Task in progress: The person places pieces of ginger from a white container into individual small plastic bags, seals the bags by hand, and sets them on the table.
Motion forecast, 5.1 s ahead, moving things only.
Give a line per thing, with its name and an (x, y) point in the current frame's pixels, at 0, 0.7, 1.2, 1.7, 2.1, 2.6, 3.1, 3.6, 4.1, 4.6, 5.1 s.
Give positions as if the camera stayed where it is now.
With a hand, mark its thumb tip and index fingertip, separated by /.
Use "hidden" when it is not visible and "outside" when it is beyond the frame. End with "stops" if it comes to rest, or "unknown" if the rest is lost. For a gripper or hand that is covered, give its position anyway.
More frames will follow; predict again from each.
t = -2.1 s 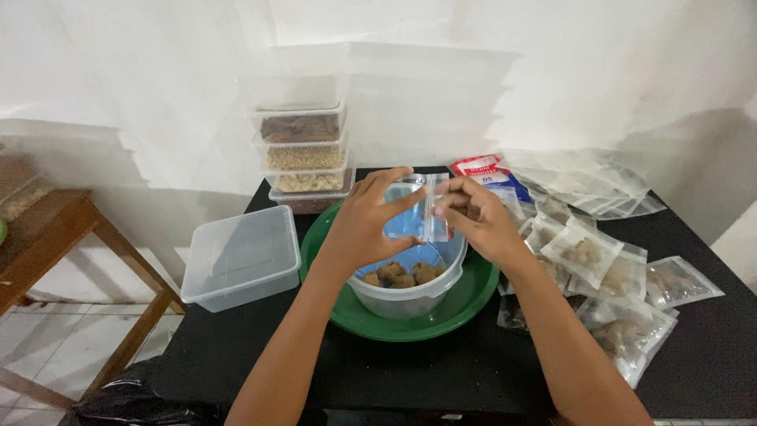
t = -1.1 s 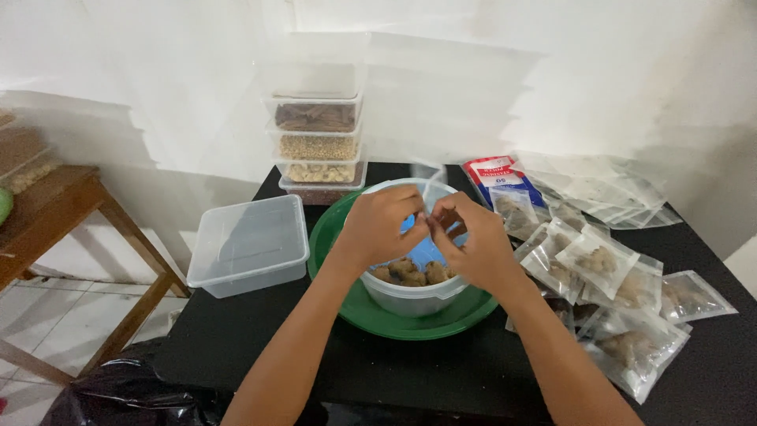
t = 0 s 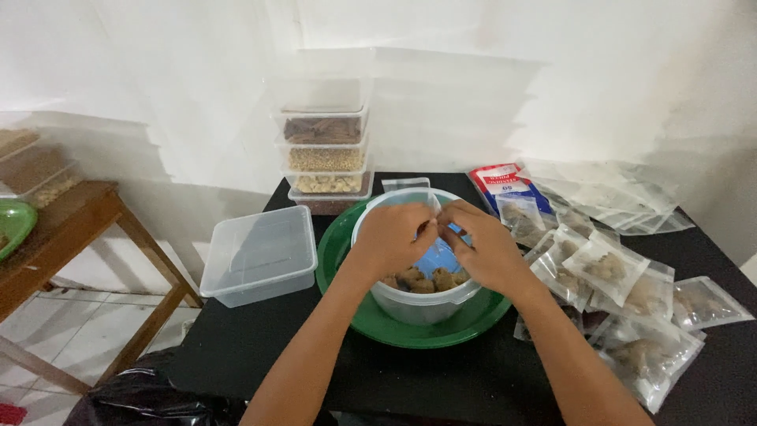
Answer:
small clear zip bag: (412, 195) (419, 188) (436, 198) (438, 220) (433, 218) (433, 234) (436, 236) (423, 241) stops
left hand: (435, 222)/(416, 241) (437, 237)/(418, 251) (455, 256)/(446, 221) (455, 261)/(454, 181) (456, 258)/(451, 184) (457, 263)/(462, 210) (466, 267)/(468, 216) (463, 255)/(467, 222) (461, 253)/(461, 238) (455, 281)/(475, 237) (453, 257)/(463, 226)
right hand: (444, 231)/(435, 229) (444, 227)/(440, 216) (459, 223)/(448, 205) (453, 214)/(471, 212) (461, 229)/(447, 223) (438, 251)/(442, 249) (443, 254)/(452, 263) (444, 239)/(445, 240) (447, 252)/(429, 239) (449, 262)/(446, 257) (449, 250)/(437, 251)

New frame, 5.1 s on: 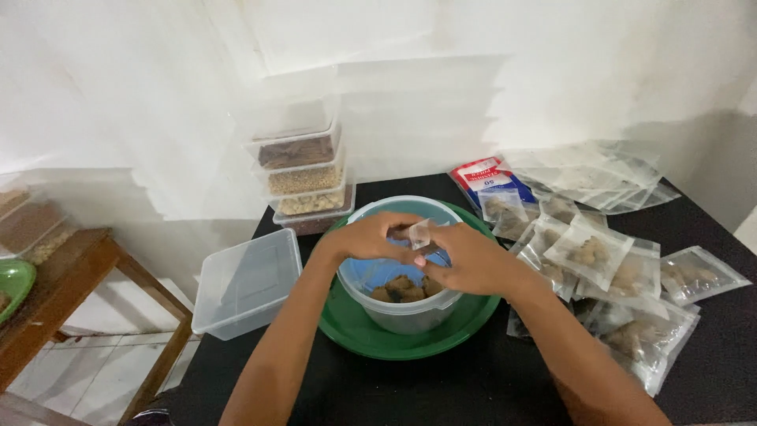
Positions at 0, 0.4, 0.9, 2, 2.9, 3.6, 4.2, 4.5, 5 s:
small clear zip bag: (400, 251) (384, 217) (376, 226) (377, 230) (379, 237) (380, 237) (386, 235) (393, 245) (396, 239)
knobby piece of ginger: (401, 288) (401, 288) hidden (408, 242) (395, 200) (377, 229) (380, 229) (397, 245) (397, 240)
left hand: (427, 261)/(438, 228) (409, 237)/(391, 181) (410, 238)/(382, 183) (400, 238)/(379, 194) (410, 258)/(377, 204) (411, 256)/(379, 205) (413, 251)/(387, 202) (391, 221)/(386, 214) (380, 208)/(377, 223)
right hand: (421, 255)/(409, 258) (433, 220)/(426, 218) (391, 309)/(392, 294) (410, 247)/(407, 238) (386, 208)/(404, 189) (378, 205)/(399, 217) (373, 231)/(397, 227) (400, 226)/(407, 225) (406, 210)/(402, 188)

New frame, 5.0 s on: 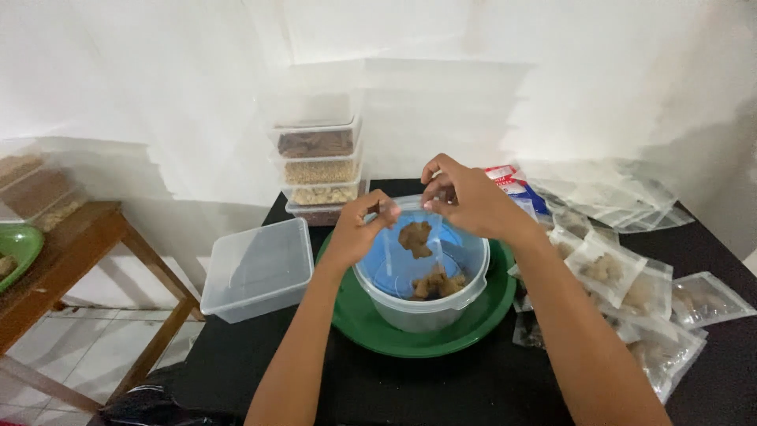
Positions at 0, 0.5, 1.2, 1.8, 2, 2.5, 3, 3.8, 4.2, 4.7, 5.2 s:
small clear zip bag: (414, 237) (409, 238) (411, 230) (408, 238) (408, 235) (470, 190) (585, 257) stops
knobby piece of ginger: (415, 238) (411, 238) (414, 232) (410, 240) (410, 235) (483, 176) (585, 258) stops
small clear zip bag: hidden hidden hidden hidden hidden hidden hidden (593, 181) (587, 172) (537, 174) (479, 185)
left hand: (401, 204)/(395, 219) (400, 200)/(405, 206) (394, 196)/(399, 206) (398, 203)/(404, 211) (398, 202)/(402, 209) (474, 181)/(456, 153) (529, 234)/(541, 220) (581, 189)/(571, 161) (545, 198)/(570, 151) (500, 205)/(511, 129) (459, 240)/(445, 152)
right hand: (427, 208)/(424, 186) (415, 212)/(413, 203) (430, 196)/(432, 204) (411, 211)/(413, 216) (409, 203)/(417, 208) (503, 138)/(503, 144) (608, 239)/(603, 233) (618, 184)/(617, 189) (624, 173)/(629, 185) (595, 167)/(598, 186) (492, 185)/(496, 196)

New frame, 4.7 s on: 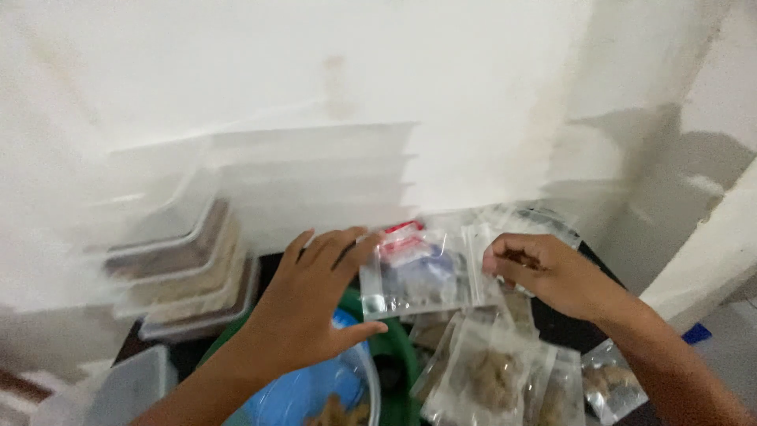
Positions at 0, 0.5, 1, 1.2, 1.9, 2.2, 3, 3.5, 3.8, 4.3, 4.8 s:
small clear zip bag: (426, 272) (341, 335) (238, 395) (244, 408) (269, 393) (279, 388) (276, 390) (277, 396) (278, 395) (280, 391) (265, 412)
left hand: (384, 329)/(380, 236) (325, 414)/(284, 306) (312, 419)/(261, 364) outside/(261, 377) outside/(289, 361) outside/(294, 359) outside/(293, 361) outside/(290, 363) outside/(288, 367) (300, 424)/(276, 353) (278, 393)/(267, 421)
right hand: (484, 262)/(492, 281) (353, 338)/(365, 343) (250, 391)/(275, 406) (255, 399)/(276, 410) (293, 357)/(295, 405) (307, 359)/(309, 391) (304, 357)/(318, 394) (307, 354)/(310, 396) (311, 352)/(305, 385) (301, 364)/(307, 390) (275, 410)/(309, 422)

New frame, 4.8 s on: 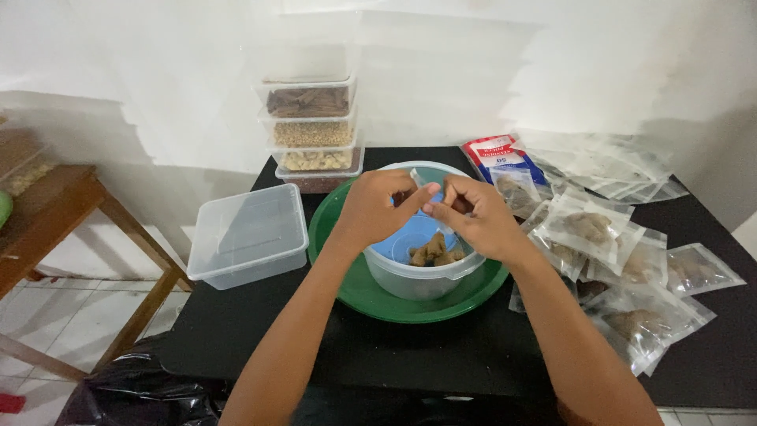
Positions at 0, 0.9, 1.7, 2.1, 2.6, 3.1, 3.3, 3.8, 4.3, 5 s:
left hand: (434, 186)/(415, 213) (414, 195)/(408, 213) (416, 202)/(400, 224) (415, 206)/(397, 225) (416, 207)/(396, 225) (417, 202)/(398, 223) (415, 207)/(395, 223) (428, 203)/(413, 192) (447, 237)/(442, 153) (443, 241)/(442, 169)
right hand: (425, 204)/(447, 220) (424, 205)/(437, 216) (424, 207)/(428, 222) (425, 209)/(438, 229) (425, 212)/(443, 230) (432, 210)/(447, 227) (433, 210)/(447, 215) (447, 196)/(435, 201) (459, 186)/(442, 187) (437, 215)/(445, 212)

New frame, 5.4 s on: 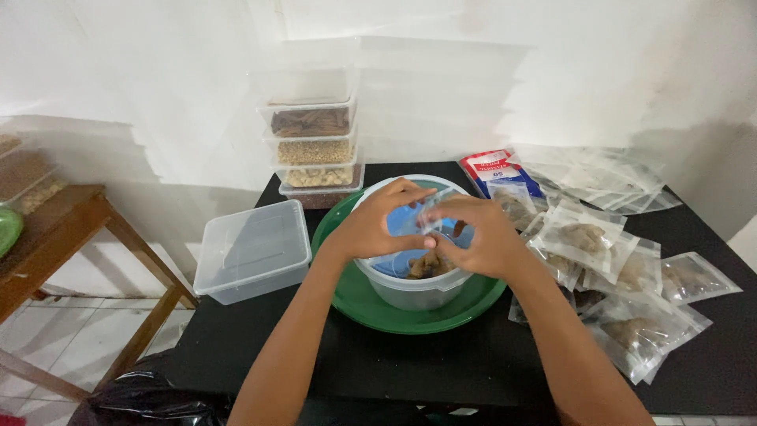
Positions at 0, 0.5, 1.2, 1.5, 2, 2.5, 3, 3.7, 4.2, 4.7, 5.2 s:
small clear zip bag: (420, 219) (418, 220) (414, 214) (409, 215) (404, 208) (397, 198) (405, 215) (404, 217) (403, 215) (402, 219) (405, 235)
knobby piece of ginger: (423, 264) (423, 264) (423, 264) (423, 264) (428, 266) (489, 164) (442, 194) (401, 228) (402, 226) (400, 231) (409, 245)
left hand: (437, 249)/(437, 192) (434, 250)/(434, 193) (434, 224)/(425, 185) (435, 220)/(415, 186) (420, 195)/(411, 161) (417, 199)/(388, 147) (431, 237)/(416, 173) (430, 231)/(412, 173) (428, 219)/(391, 162) (430, 218)/(387, 165) (403, 190)/(397, 203)
right hand: (426, 235)/(429, 231) (429, 238)/(430, 236) (457, 207)/(452, 196) (459, 204)/(456, 212) (438, 260)/(433, 255) (478, 180)/(476, 161) (453, 194)/(434, 180) (447, 200)/(438, 201) (434, 199)/(429, 218) (415, 207)/(432, 215) (423, 208)/(428, 213)

